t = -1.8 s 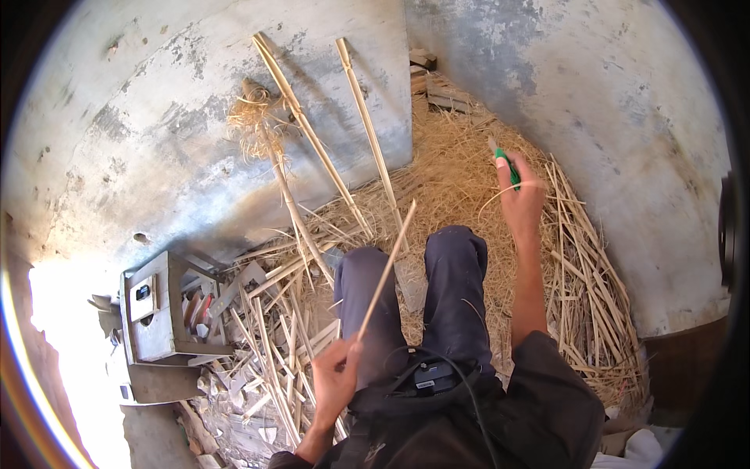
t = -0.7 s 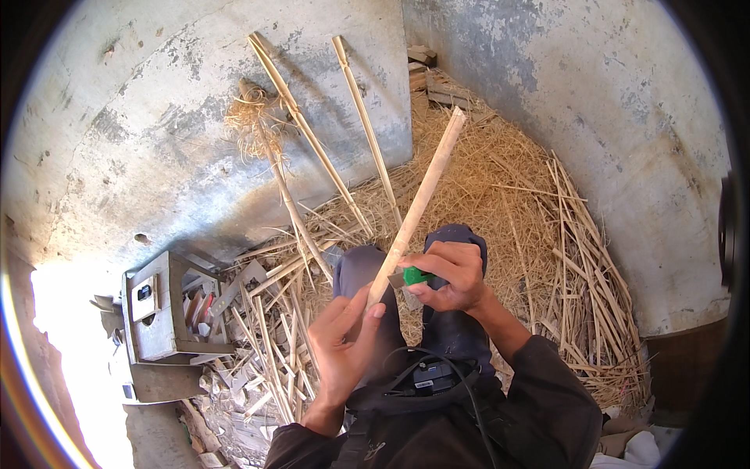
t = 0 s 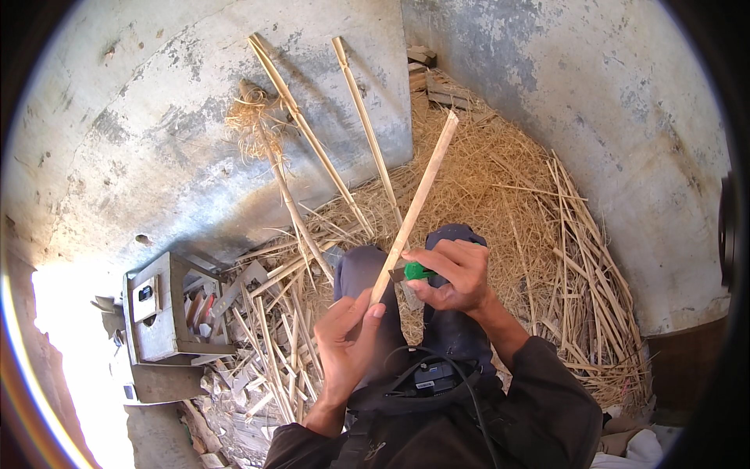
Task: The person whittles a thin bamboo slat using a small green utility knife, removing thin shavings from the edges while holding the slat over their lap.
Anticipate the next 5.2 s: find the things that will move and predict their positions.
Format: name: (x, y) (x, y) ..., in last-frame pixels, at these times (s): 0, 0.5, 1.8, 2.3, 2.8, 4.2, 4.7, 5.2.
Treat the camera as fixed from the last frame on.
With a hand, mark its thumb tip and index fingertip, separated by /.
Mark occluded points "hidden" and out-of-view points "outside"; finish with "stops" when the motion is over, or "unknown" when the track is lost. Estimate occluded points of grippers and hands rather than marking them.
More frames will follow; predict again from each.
thin bamboo slat: (410, 220) (408, 241) (415, 247) (417, 250) (420, 254) (409, 230) (406, 250) (416, 236)
green utility knife: (417, 271) (442, 234) (464, 218) (467, 218) (465, 228) (425, 274) (461, 234) (433, 262)
left hand: (379, 306)/(375, 286) (379, 317)/(375, 300) (387, 302)/(390, 264) (385, 309)/(395, 263) (385, 314)/(398, 270) (381, 309)/(394, 322) (382, 319)/(393, 330) (388, 303)/(399, 318)
right hand: (406, 280)/(410, 254) (425, 246)/(429, 222) (426, 226)/(415, 223) (428, 229)/(417, 223) (428, 241)/(421, 228) (412, 286)/(421, 257) (446, 238)/(451, 221) (420, 273)/(428, 250)

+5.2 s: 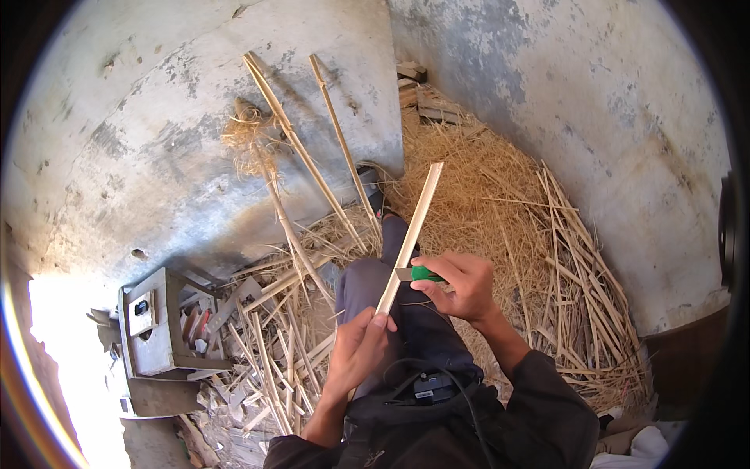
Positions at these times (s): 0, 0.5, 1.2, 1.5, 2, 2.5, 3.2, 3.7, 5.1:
thin bamboo slat: (407, 250) (432, 288) (410, 236) (411, 232) (407, 234) (412, 264) (405, 238) (413, 236) (398, 275)
green utility knife: (423, 274) (489, 203) (419, 273) (411, 281) (412, 277) (457, 220) (416, 277) (413, 284) (501, 187)
left hand: (381, 315)/(392, 330) (390, 344)/(398, 357) (379, 307)/(389, 286) (379, 303)/(392, 289) (376, 307)/(386, 288) (378, 328)/(390, 313) (376, 310)/(378, 289) (381, 313)/(384, 290) (372, 344)/(374, 329)
right hand: (410, 286)/(418, 263) (481, 199)/(479, 200) (403, 286)/(415, 265) (397, 294)/(410, 272) (399, 288)/(414, 268) (443, 223)/(450, 211) (402, 289)/(411, 266) (398, 299)/(409, 273) (494, 190)/(489, 186)

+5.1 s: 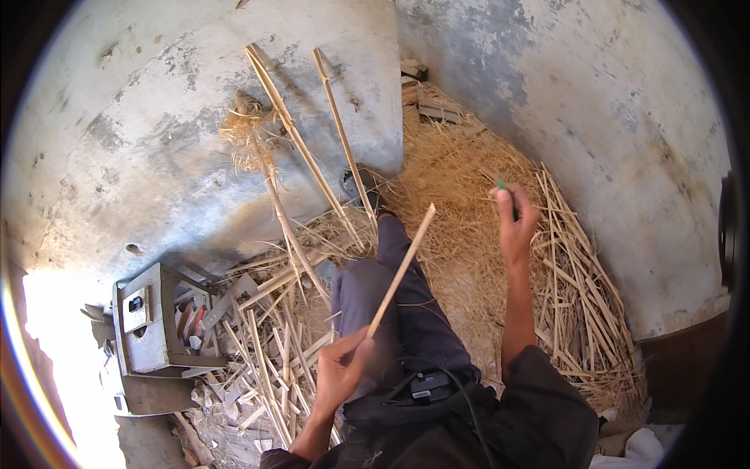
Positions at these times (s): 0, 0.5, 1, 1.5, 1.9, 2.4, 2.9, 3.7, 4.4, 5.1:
thin bamboo slat: (398, 277) (410, 242) (409, 240) (412, 256) (419, 289) (404, 264) (410, 263) (430, 253) (417, 154) (433, 153)
green utility knife: (504, 190) (415, 287) (415, 284) (444, 249) (493, 187) (456, 235) (456, 230) (509, 177) (427, 224) (416, 285)
left hand: (371, 346)/(373, 331) (380, 318)/(376, 297) (379, 317)/(376, 299) (381, 328)/(377, 310) (380, 346)/(377, 331) (383, 302)/(393, 284) (390, 298)/(401, 261) (382, 343)/(384, 316) (364, 307)/(377, 309) (383, 297)/(389, 314)
right hand: (497, 192)/(492, 188) (400, 301)/(408, 278) (399, 296)/(410, 274) (417, 269)/(426, 251) (483, 188)/(477, 192) (438, 231)/(423, 221) (427, 230)/(416, 225) (479, 162)/(467, 155) (427, 232)/(418, 217) (404, 299)/(409, 276)

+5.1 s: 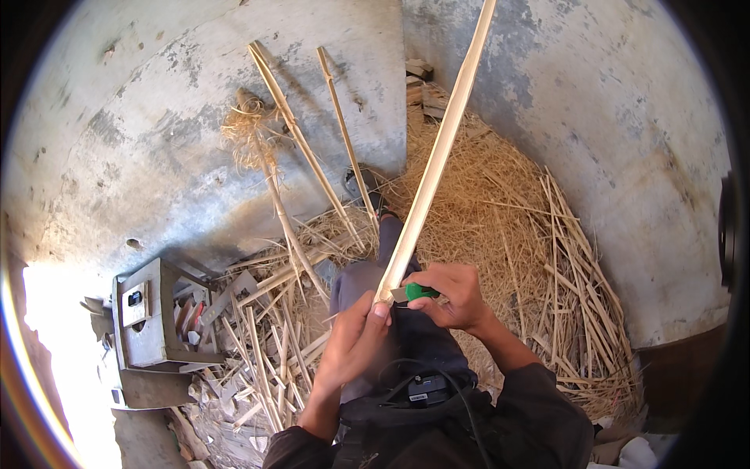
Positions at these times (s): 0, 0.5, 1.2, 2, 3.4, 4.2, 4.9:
thin bamboo slat: (438, 156) (434, 159) (444, 179) (425, 158) (416, 169) (410, 163) (428, 163)
green utility knife: (416, 291) (414, 292) (454, 235) (407, 301) (412, 271) (422, 270) (406, 296)
left hand: (382, 302)/(388, 318) (375, 307)/(385, 320) (374, 328)/(379, 348) (367, 304)/(380, 331) (360, 316)/(369, 330) (361, 316)/(361, 328) (375, 314)/(368, 322)
right hand: (404, 304)/(410, 281) (401, 305)/(409, 282) (451, 228)/(452, 218) (395, 314)/(399, 290) (401, 281)/(410, 263) (411, 276)/(417, 260) (393, 308)/(401, 285)

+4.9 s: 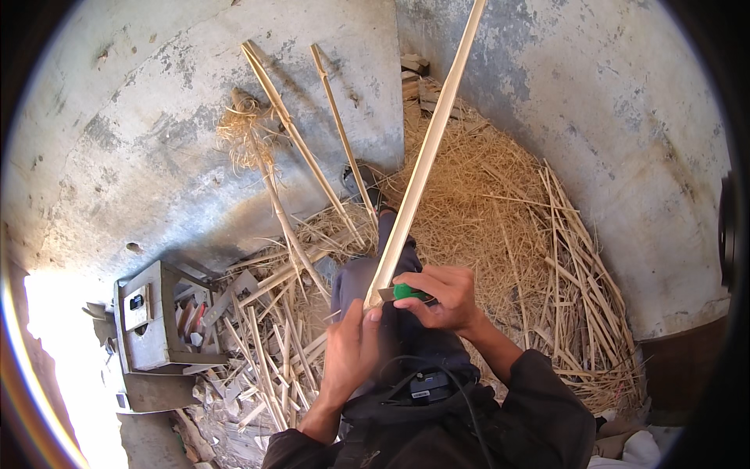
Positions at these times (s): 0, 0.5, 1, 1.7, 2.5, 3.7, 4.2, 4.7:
thin bamboo slat: (425, 157) (422, 159) (438, 183) (429, 213) (445, 204) (426, 249) (400, 170) (434, 152)
green utility knife: (405, 292) (406, 289) (447, 243) (489, 178) (489, 191) (524, 127) (461, 207) (411, 284)
left hand: (375, 310)/(368, 319) (373, 314)/(369, 324) (374, 329)/(373, 341) (365, 354)/(363, 357) (353, 344)/(353, 357) (337, 367)/(335, 380) (352, 317)/(355, 331) (381, 295)/(378, 308)
right hand: (393, 305)/(401, 281) (393, 301)/(404, 277) (423, 257)/(431, 241) (485, 182)/(477, 180) (477, 192)/(480, 182) (518, 129)/(511, 129) (452, 211)/(453, 204) (401, 299)/(404, 271)

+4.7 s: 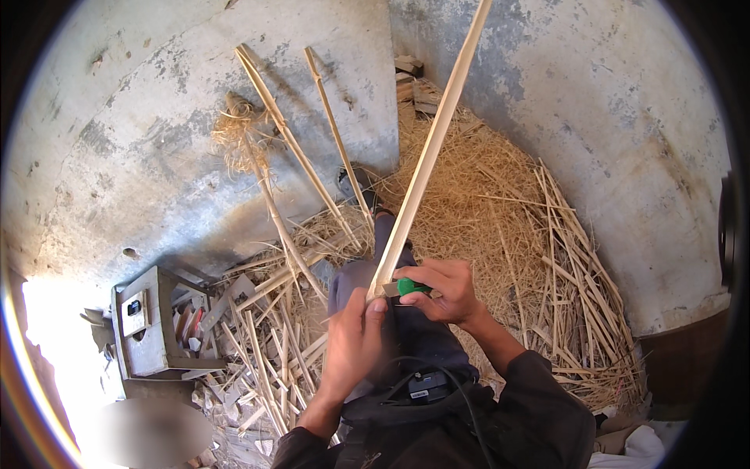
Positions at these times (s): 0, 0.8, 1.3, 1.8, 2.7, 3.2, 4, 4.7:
thin bamboo slat: (429, 154) (429, 160) (424, 154) (421, 157) (414, 185) (432, 158) (424, 162) (415, 162)
green utility knife: (408, 286) (429, 258) (405, 289) (408, 288) (468, 220) (405, 299) (408, 293) (403, 290)
left hand: (378, 298)/(375, 311) (375, 317)/(378, 336) (371, 306)/(365, 323) (370, 311)/(373, 319) (360, 333)/(371, 350) (368, 308)/(376, 333) (370, 314)/(382, 315) (363, 318)/(375, 323)
right hand: (398, 302)/(401, 273) (413, 267)/(420, 247) (393, 303)/(395, 276) (396, 300)/(399, 269) (458, 223)/(453, 215) (393, 313)/(398, 288) (396, 306)/(406, 280) (393, 302)/(401, 278)

